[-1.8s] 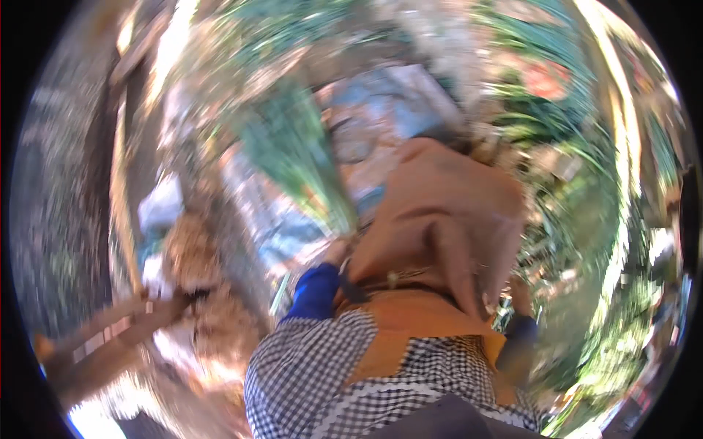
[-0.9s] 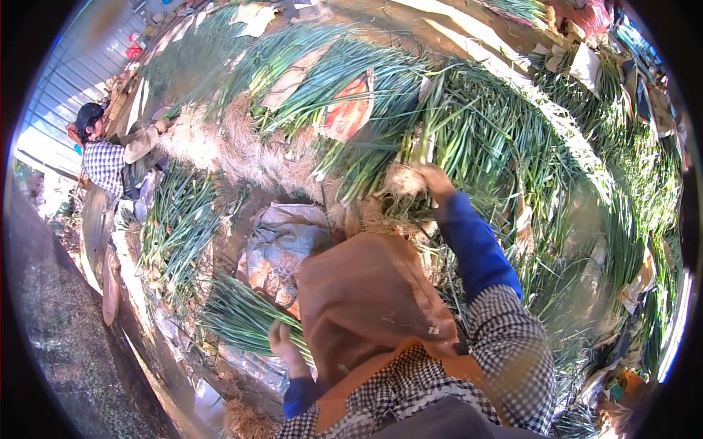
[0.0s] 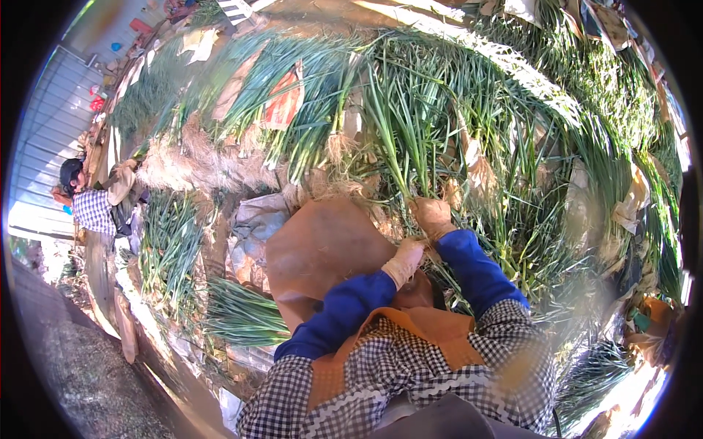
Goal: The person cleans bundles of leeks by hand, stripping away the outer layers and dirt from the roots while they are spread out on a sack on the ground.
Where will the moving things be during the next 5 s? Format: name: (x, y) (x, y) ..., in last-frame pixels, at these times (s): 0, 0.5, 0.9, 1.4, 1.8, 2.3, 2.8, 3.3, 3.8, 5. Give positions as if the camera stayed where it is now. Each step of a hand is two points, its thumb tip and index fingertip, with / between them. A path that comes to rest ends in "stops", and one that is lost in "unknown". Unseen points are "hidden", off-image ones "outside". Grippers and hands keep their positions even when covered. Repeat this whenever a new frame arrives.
bunch of leeks with roots: (404, 165) (423, 177) (419, 173) (413, 177) (403, 173) (409, 169) (401, 178) (406, 170) (390, 164) (345, 163)
left hand: (429, 238)/(432, 241) (421, 234)/(428, 238) (423, 231)/(427, 229) (408, 228)/(411, 235) (398, 229)/(403, 237) (403, 228)/(415, 236) (391, 226)/(402, 237) (402, 230)/(407, 227) (394, 228)/(404, 225) (377, 221)/(378, 219)
right hand: (409, 202)/(417, 205) (515, 267)/(523, 263) (426, 187)/(430, 184) (501, 264)/(506, 266) (409, 200)/(408, 216) (422, 178)/(419, 192) (436, 250)/(438, 262) (411, 203)/(410, 205) (425, 224)/(424, 214) (436, 193)/(437, 189)

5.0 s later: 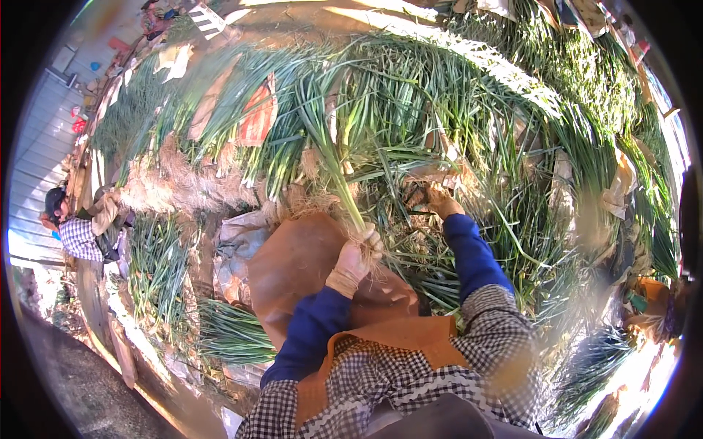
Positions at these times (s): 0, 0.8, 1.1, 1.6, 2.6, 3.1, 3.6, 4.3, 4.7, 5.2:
bunch of leeks with roots: (335, 170) (393, 207) (383, 203) (405, 201) (393, 213) (389, 214) (394, 216) (389, 212) (402, 208) (408, 208)
left hand: (370, 230)/(371, 228) (437, 275)/(442, 269) (424, 262)/(424, 258) (435, 261)/(439, 259) (429, 277)/(432, 276) (424, 272)/(425, 270) (422, 267)/(426, 267) (411, 260)/(415, 260) (427, 266)/(428, 265) (423, 261)/(427, 261)
right hand: (431, 196)/(431, 192) (467, 229)/(455, 240) (434, 260)/(438, 265) (456, 221)/(449, 228) (449, 225)/(436, 233) (457, 233)/(443, 243) (448, 227)/(436, 225) (474, 289)/(473, 293) (442, 240)/(444, 234) (463, 284)/(468, 280)

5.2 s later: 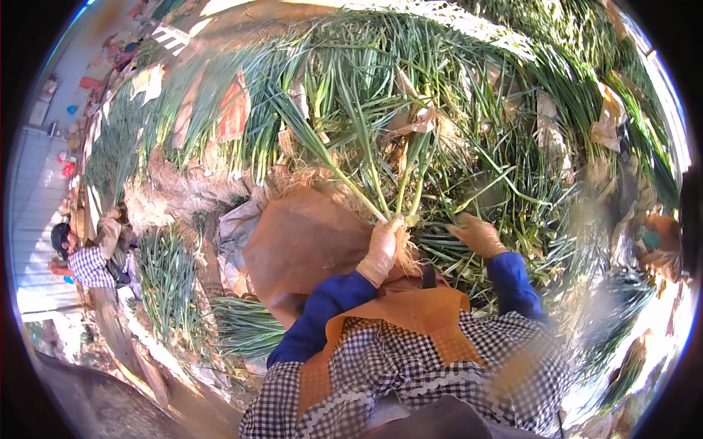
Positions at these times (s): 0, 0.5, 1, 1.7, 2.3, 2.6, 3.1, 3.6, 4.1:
bunch of leeks with roots: (371, 170) (370, 178) (383, 171) (197, 162) (270, 165) (301, 177) (305, 178) (304, 173) (300, 175)
left hand: (399, 218)/(404, 217) (392, 218)/(397, 216) (403, 218)/(408, 216) (193, 262)/(202, 231) (320, 185)/(322, 179) (385, 201)/(383, 196) (379, 196)/(377, 190) (379, 199)/(375, 192) (359, 202)/(368, 201)
right hand: (446, 231)/(452, 227) (423, 266)/(416, 260) (416, 213)/(416, 213) (341, 153)/(341, 150) (366, 175)/(368, 173) (376, 183)/(377, 179) (442, 205)/(444, 191) (377, 169)/(376, 174) (374, 181)/(363, 178)

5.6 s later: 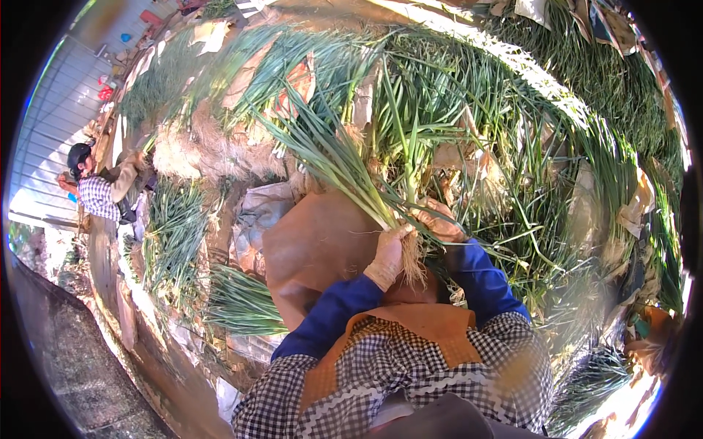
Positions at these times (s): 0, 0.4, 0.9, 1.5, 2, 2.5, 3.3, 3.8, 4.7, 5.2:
bunch of leeks with roots: (354, 180) (349, 181) (328, 179) (279, 173) (338, 196) (351, 192) (352, 195) (340, 202) (346, 199) (339, 197)
left hand: (399, 226)/(403, 226) (398, 226)/(405, 220) (380, 226)/(382, 215) (292, 227)/(299, 202) (380, 240)/(388, 235) (403, 234)/(409, 229) (402, 235)/(404, 230) (400, 241)/(403, 238) (398, 236)/(406, 231) (371, 246)/(377, 227)
right hand: (413, 220)/(404, 208) (445, 220)/(438, 223) (429, 180)/(432, 177) (416, 237)/(410, 229) (435, 254)/(432, 248) (501, 270)/(501, 268) (499, 247)/(500, 242) (385, 195)/(396, 193) (453, 226)/(450, 222) (388, 180)/(385, 190)

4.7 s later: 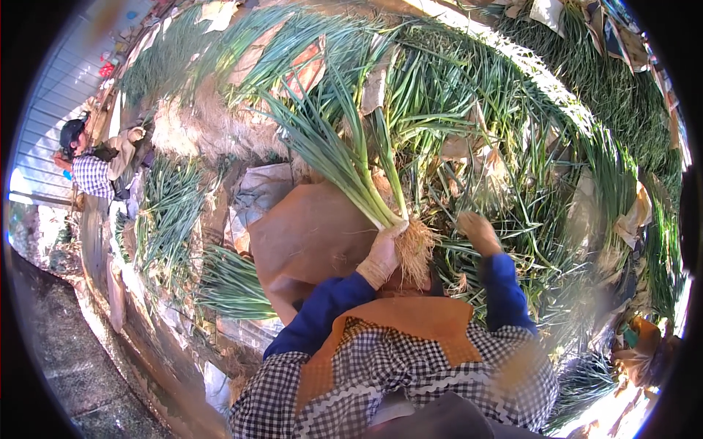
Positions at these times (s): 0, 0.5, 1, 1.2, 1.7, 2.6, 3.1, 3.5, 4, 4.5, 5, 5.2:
bunch of leeks with roots: (357, 181) (353, 177) (335, 169) (351, 178) (348, 175) (328, 159) (352, 174) (375, 175) (369, 176) (362, 176) (365, 171) (370, 175)
left hand: (407, 223)/(415, 219) (381, 231)/(388, 211) (380, 224)/(390, 211) (402, 229)/(410, 227) (408, 226)/(413, 222) (353, 214)/(368, 190) (394, 226)/(401, 214) (428, 231)/(434, 224) (422, 230)/(428, 226) (418, 226)/(424, 221) (428, 225)/(431, 219) (425, 226)/(428, 219)
right hand: (461, 219)/(457, 215) (402, 166)/(396, 176) (411, 160)/(404, 156) (414, 209)/(400, 205) (408, 187)/(417, 189) (393, 156)/(405, 154) (437, 188)/(425, 188) (435, 157)/(437, 155) (429, 173)/(426, 169) (481, 233)/(478, 237) (418, 172)/(425, 161) (447, 222)/(444, 231)

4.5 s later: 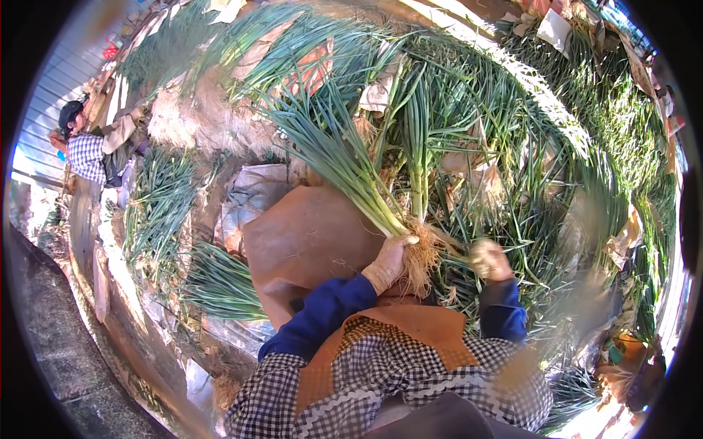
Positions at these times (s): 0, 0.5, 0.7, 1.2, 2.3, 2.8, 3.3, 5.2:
right hand: (475, 247)/(472, 251) (416, 183)/(423, 173) (443, 235)/(439, 243) (444, 212)/(439, 201) (428, 170)/(421, 168) (488, 256)/(495, 256) (425, 179)/(419, 171) (393, 172)/(402, 170)

